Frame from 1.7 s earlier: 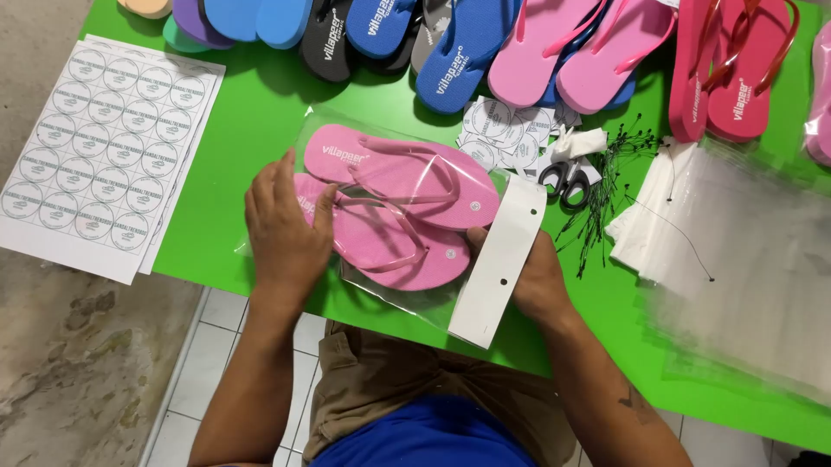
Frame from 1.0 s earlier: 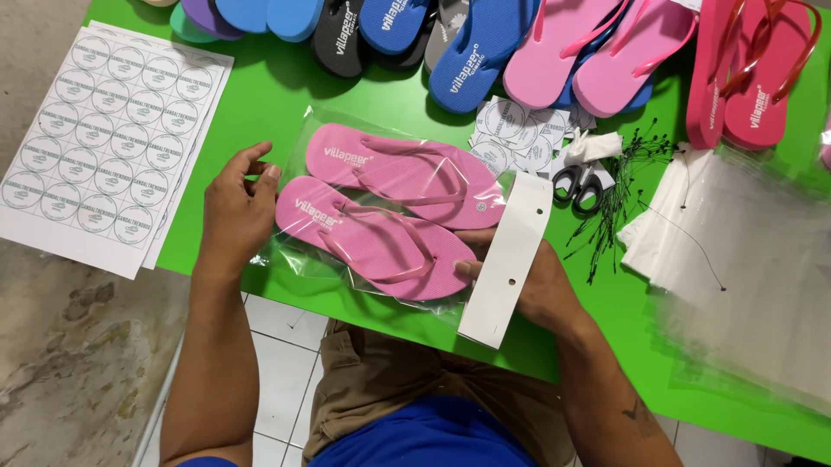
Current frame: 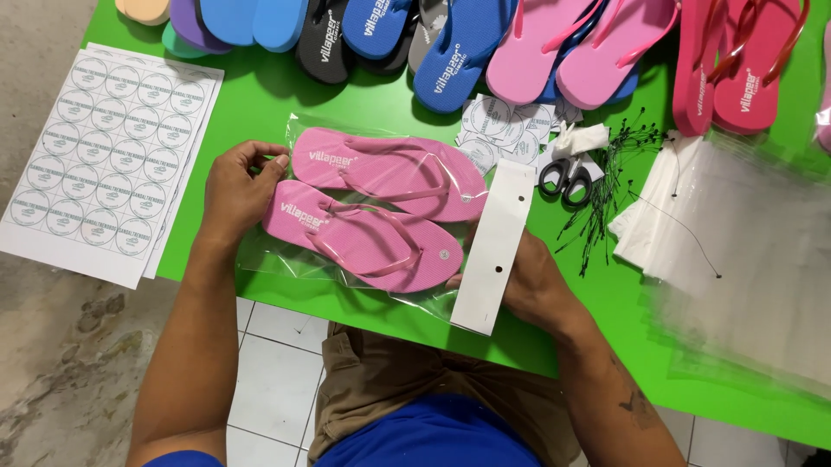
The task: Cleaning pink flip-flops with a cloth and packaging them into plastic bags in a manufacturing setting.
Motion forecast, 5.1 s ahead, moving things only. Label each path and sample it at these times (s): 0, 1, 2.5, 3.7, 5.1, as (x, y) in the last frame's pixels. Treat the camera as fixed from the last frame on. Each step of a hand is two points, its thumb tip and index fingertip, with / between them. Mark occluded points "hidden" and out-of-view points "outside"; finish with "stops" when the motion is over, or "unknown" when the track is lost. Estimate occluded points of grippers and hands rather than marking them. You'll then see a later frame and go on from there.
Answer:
left hand: (283, 161)/(286, 154) (548, 229)/(493, 226) (349, 186)/(331, 138) (341, 162)/(329, 137) (481, 108)/(467, 108)
right hand: (454, 285)/(464, 236) (452, 256)/(474, 245) (444, 262)/(479, 194) (567, 309)/(567, 295) (568, 314)/(568, 303)

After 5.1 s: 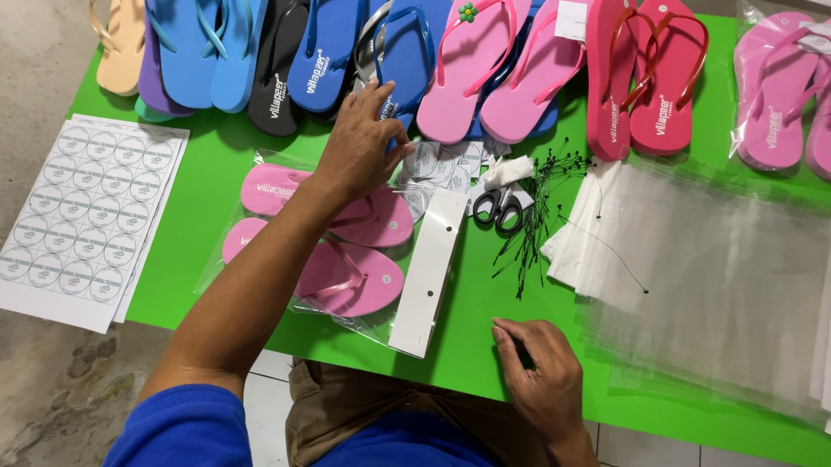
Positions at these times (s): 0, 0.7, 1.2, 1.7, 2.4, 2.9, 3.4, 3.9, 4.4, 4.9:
clear plastic bag with pair of pink flip-flops: (331, 246) (331, 246) (331, 246) (331, 246) (313, 241) (310, 243) (324, 240) (325, 239) (333, 245) (334, 246)
square paper label with round logo: hidden (482, 218) (469, 310) (482, 293) (390, 253) (371, 243) (371, 243) (371, 243) (377, 244) (381, 244)
left hand: (412, 149)/(400, 149) (443, 228)/(440, 231) (458, 313)/(444, 315) (454, 351)/(403, 328) (402, 333)/(404, 335) (415, 338)/(396, 335) (425, 342)/(409, 310) (219, 277)/(196, 262) (208, 277)/(161, 256) (397, 199)/(384, 156)
right hand: (496, 336)/(497, 326) (502, 312)/(498, 283) (489, 317)/(483, 318) (496, 306)/(497, 329) (415, 259)/(429, 295) (415, 247)/(410, 265) (428, 256)/(447, 255) (395, 316)/(414, 332) (414, 322)/(429, 346) (422, 300)/(433, 306)

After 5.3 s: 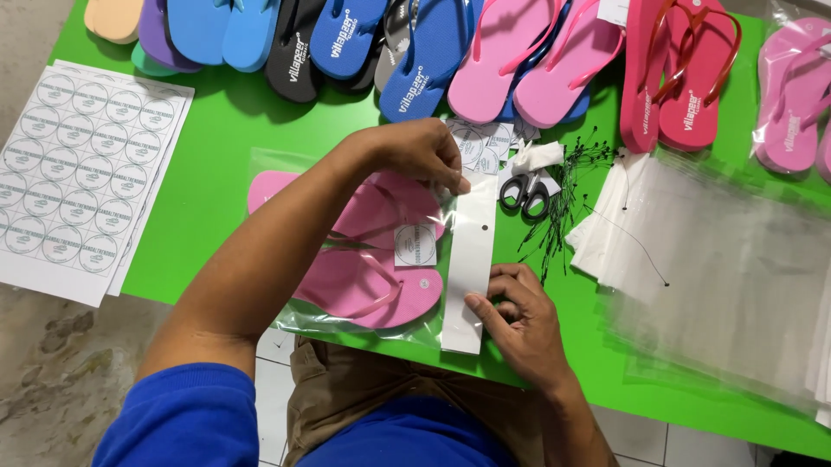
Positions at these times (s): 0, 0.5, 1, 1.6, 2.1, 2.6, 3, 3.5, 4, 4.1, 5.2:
clear plastic bag with pair of pink flip-flops: (364, 253) (440, 229) (467, 243) (472, 222) (457, 224) (458, 228) (460, 233) (448, 205) (393, 113) (396, 112) (429, 100)
square paper label with round logo: (415, 245) (461, 174) (467, 192) (476, 170) (452, 175) (458, 183) (459, 185) (440, 155) (353, 74) (355, 74) (400, 48)
left hand: (462, 187)/(456, 191) (427, 101)/(421, 118) (421, 133)/(423, 151) (410, 136)/(411, 142) (412, 117)/(421, 136) (419, 116)/(423, 143) (420, 120)/(420, 149) (381, 104)/(382, 133) (281, 77)/(300, 92) (278, 68)/(299, 97) (269, 85)/(321, 88)
right hand: (474, 298)/(477, 300) (563, 162)/(564, 158) (563, 153)/(559, 167) (566, 154)/(565, 166) (559, 150)/(551, 160) (566, 147)/(542, 171) (561, 154)/(553, 206) (580, 172)/(528, 191) (478, 215)/(471, 205) (471, 206)/(473, 210) (484, 205)/(488, 203)

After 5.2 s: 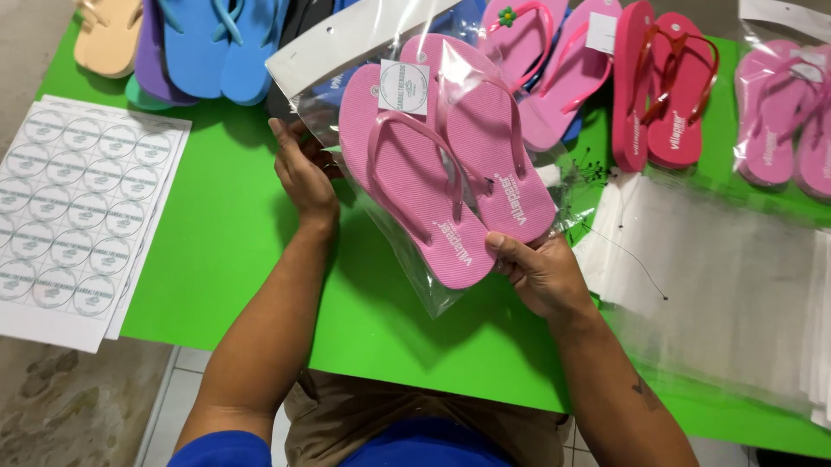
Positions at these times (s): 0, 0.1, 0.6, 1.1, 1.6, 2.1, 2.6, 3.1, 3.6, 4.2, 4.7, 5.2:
clear plastic bag with pair of pink flip-flops: (435, 136) (447, 131) (794, 120) outside (822, 108) (793, 115) (774, 110) (817, 98) stops
square paper label with round logo: (404, 87) (423, 75) (673, 48) outside outside outside stops
left hand: (275, 124)/(324, 123) (296, 121)/(341, 127) (375, 141)/(373, 132) (383, 144)/(376, 134) (384, 142)/(375, 135) (374, 141)/(354, 117) (378, 143)/(355, 116) (365, 140)/(347, 112) (383, 135)/(381, 143) (410, 138)/(404, 187) (384, 127)/(401, 170) (382, 125)/(403, 166)
right hand: (489, 233)/(493, 231) (501, 232)/(505, 232) (763, 198)/(783, 191) outside outside (782, 150)/(804, 142) (767, 151)/(802, 147) (594, 178)/(601, 155) (419, 269)/(445, 281) (424, 272)/(450, 284) (431, 276)/(453, 285) (565, 174)/(565, 199)

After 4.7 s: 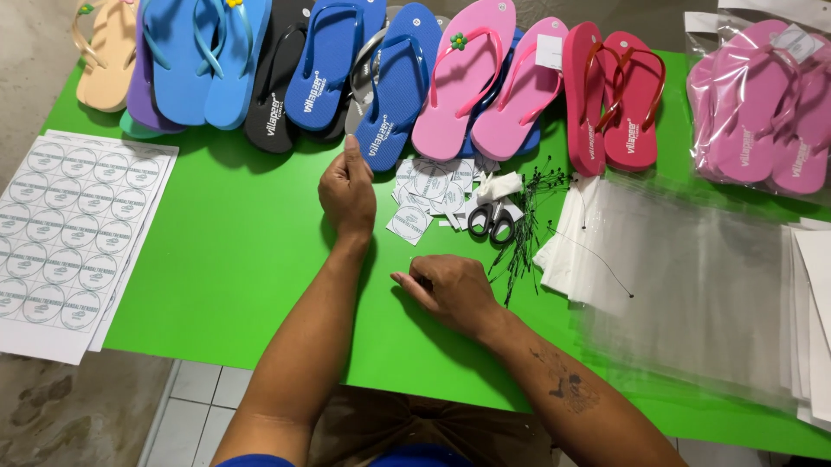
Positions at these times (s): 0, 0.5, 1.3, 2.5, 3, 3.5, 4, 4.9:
red flip-flop: (584, 99) (584, 99) (573, 78) (388, 201) (388, 199) (370, 186) (413, 210) (413, 220)
square paper label with round logo: (549, 51) (549, 51) hidden (553, 50) (555, 53) (448, 173) hidden hidden
left hand: (349, 140)/(369, 181) (346, 138)/(369, 176) (351, 142)/(373, 177) (344, 134)/(403, 140) (342, 134)/(401, 136) (311, 127)/(376, 110) (379, 153)/(433, 145) (397, 156)/(400, 168)
right hand: (398, 277)/(421, 287) (516, 175)/(521, 199) (588, 143)/(588, 164) (535, 98)/(563, 54) (536, 99)/(551, 64) (450, 167)/(463, 125) (407, 248)/(421, 211) (505, 185)/(507, 171)

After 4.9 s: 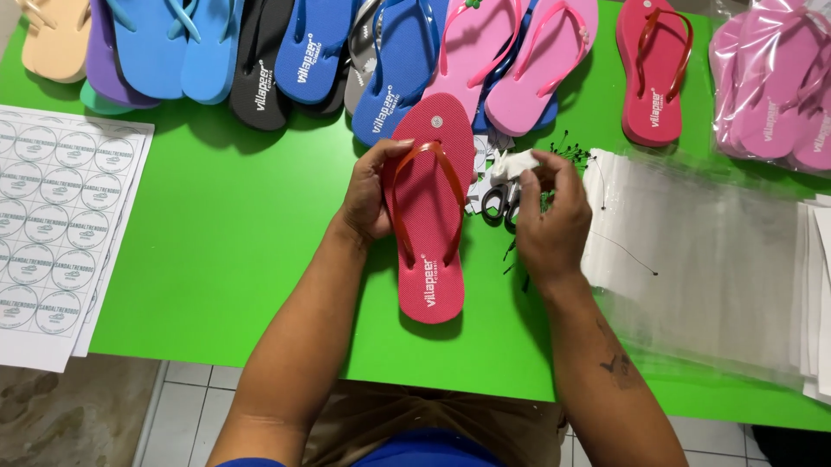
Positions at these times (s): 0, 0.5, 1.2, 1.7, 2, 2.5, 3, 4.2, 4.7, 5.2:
red flip-flop: (428, 208) (444, 221) (467, 254) (468, 211) (465, 207) (472, 233) (460, 235) (454, 230) (451, 234) (443, 231)
small white cloth: (514, 165) (526, 155) (510, 186) (523, 214) (520, 216) (551, 183) (521, 191) (504, 216) (496, 236) (463, 274)
left hand: (416, 139)/(420, 152) (441, 149)/(443, 131) (486, 182)/(487, 166) (442, 144)/(438, 142) (446, 154)/(464, 166) (460, 168)/(479, 190) (453, 163)/(470, 186) (470, 164)/(482, 184) (454, 143)/(482, 170) (440, 140)/(472, 161)
right hand: (534, 170)/(535, 154) (542, 160)/(553, 163) (500, 190)/(510, 180) (490, 207)/(497, 193) (488, 205)/(485, 209) (540, 180)/(559, 161) (535, 199)/(502, 174) (513, 209)/(508, 203) (506, 234)/(490, 224) (475, 267)/(457, 264)

